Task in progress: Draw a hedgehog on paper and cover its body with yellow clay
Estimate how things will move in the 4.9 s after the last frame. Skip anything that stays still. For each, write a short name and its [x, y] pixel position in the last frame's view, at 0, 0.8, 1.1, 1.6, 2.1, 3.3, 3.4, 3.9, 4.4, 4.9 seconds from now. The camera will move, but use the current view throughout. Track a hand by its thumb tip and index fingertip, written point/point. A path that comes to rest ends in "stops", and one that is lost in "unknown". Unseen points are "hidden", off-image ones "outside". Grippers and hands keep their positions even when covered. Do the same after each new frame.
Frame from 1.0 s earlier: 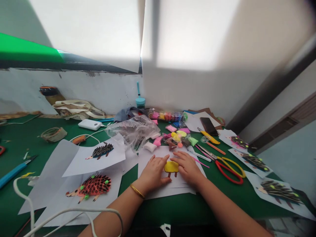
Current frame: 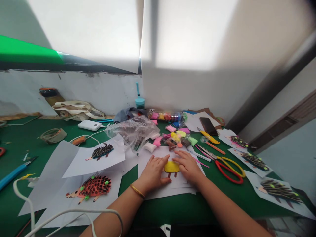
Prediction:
left hand: [170, 181]/[170, 156] [170, 182]/[171, 157] [170, 181]/[171, 158] [170, 181]/[171, 157] [170, 181]/[171, 157] [170, 180]/[174, 159] stops
right hand: [181, 165]/[172, 160] [189, 171]/[179, 166] [189, 172]/[179, 167] [190, 172]/[179, 166] [187, 170]/[177, 163] [184, 170]/[173, 162] [184, 171]/[172, 161] [193, 177]/[181, 168] [191, 180]/[180, 171] [190, 180]/[178, 172]

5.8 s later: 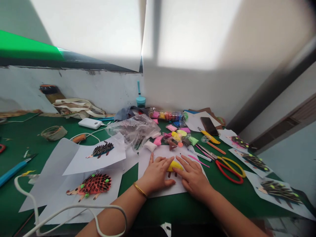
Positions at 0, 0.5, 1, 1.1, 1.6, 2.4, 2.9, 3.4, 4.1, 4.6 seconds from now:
left hand: [174, 183]/[174, 158] [174, 183]/[174, 158] [174, 184]/[174, 157] [174, 184]/[174, 157] [175, 180]/[174, 157] [175, 181]/[173, 157] [174, 181]/[173, 157] [171, 181]/[169, 153] [172, 183]/[168, 152] [168, 180]/[167, 151]
right hand: [185, 178]/[173, 170] [188, 175]/[176, 166] [190, 171]/[180, 163] [190, 170]/[181, 161] [189, 172]/[179, 164] [191, 176]/[182, 168] [188, 178]/[177, 169] [179, 174]/[172, 168] [174, 167]/[167, 163] [182, 158]/[175, 148]

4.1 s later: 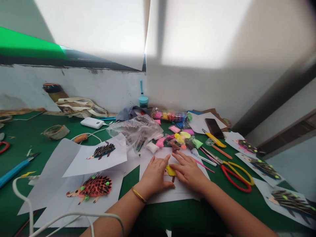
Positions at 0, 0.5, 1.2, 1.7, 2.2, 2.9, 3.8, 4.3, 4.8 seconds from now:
left hand: [174, 188]/[171, 155] [171, 184]/[170, 155] stops
right hand: [177, 171]/[170, 167] [185, 162]/[179, 151] [183, 166]/[174, 155] [183, 165]/[185, 167] [187, 169]/[178, 163] [193, 173]/[181, 168] [187, 183]/[176, 176] [181, 184]/[171, 175] [179, 183]/[169, 175]

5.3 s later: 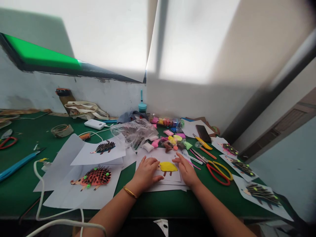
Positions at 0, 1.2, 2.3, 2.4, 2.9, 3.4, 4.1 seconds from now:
left hand: [162, 179]/[161, 165] [163, 182]/[162, 156] [162, 177]/[159, 154] [162, 177]/[159, 155] [161, 173]/[159, 155] [161, 172]/[161, 164] [174, 182]/[173, 166]
right hand: [180, 163]/[176, 153] [182, 164]/[177, 155] [184, 167]/[177, 159] [183, 167]/[177, 160] [184, 151]/[184, 145] [184, 147]/[186, 142] [181, 161]/[175, 157]

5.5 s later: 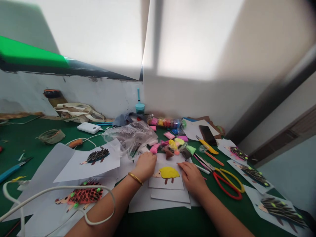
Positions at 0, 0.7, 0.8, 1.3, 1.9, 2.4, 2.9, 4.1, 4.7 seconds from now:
small paper with yellow clay hedgehog: [167, 174] [167, 163] [167, 163] [166, 165] [163, 179] stops
left hand: [153, 163]/[155, 162] [159, 152]/[155, 155] [156, 152]/[155, 152] [161, 163]/[159, 162] [167, 171]/[163, 173] [169, 172]/[161, 173] [168, 172]/[160, 173] [168, 168]/[159, 171] [167, 168]/[160, 171]
right hand: [185, 171]/[177, 164] [175, 161]/[174, 163] [174, 159]/[174, 162] [169, 162]/[169, 163] [166, 169]/[165, 170] [166, 169]/[167, 171] [167, 170]/[167, 171] [167, 169]/[169, 171] [168, 166]/[169, 170]

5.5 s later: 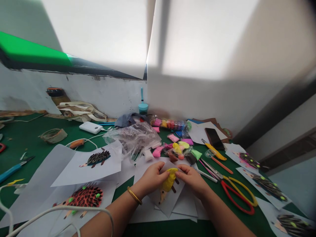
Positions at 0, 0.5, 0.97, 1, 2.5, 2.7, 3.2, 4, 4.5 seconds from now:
left hand: [172, 173]/[167, 174] [172, 174]/[170, 175] [174, 170]/[172, 171] [173, 170]/[172, 171] [170, 168]/[167, 172] [170, 166]/[167, 172] [171, 168]/[171, 171] stops
right hand: [175, 173]/[172, 173] [171, 174]/[173, 179] [174, 171]/[174, 176] [174, 171]/[174, 176] [177, 166]/[176, 170] [177, 166]/[176, 170] [174, 169]/[174, 175] [172, 172]/[171, 178] [174, 168]/[174, 173]

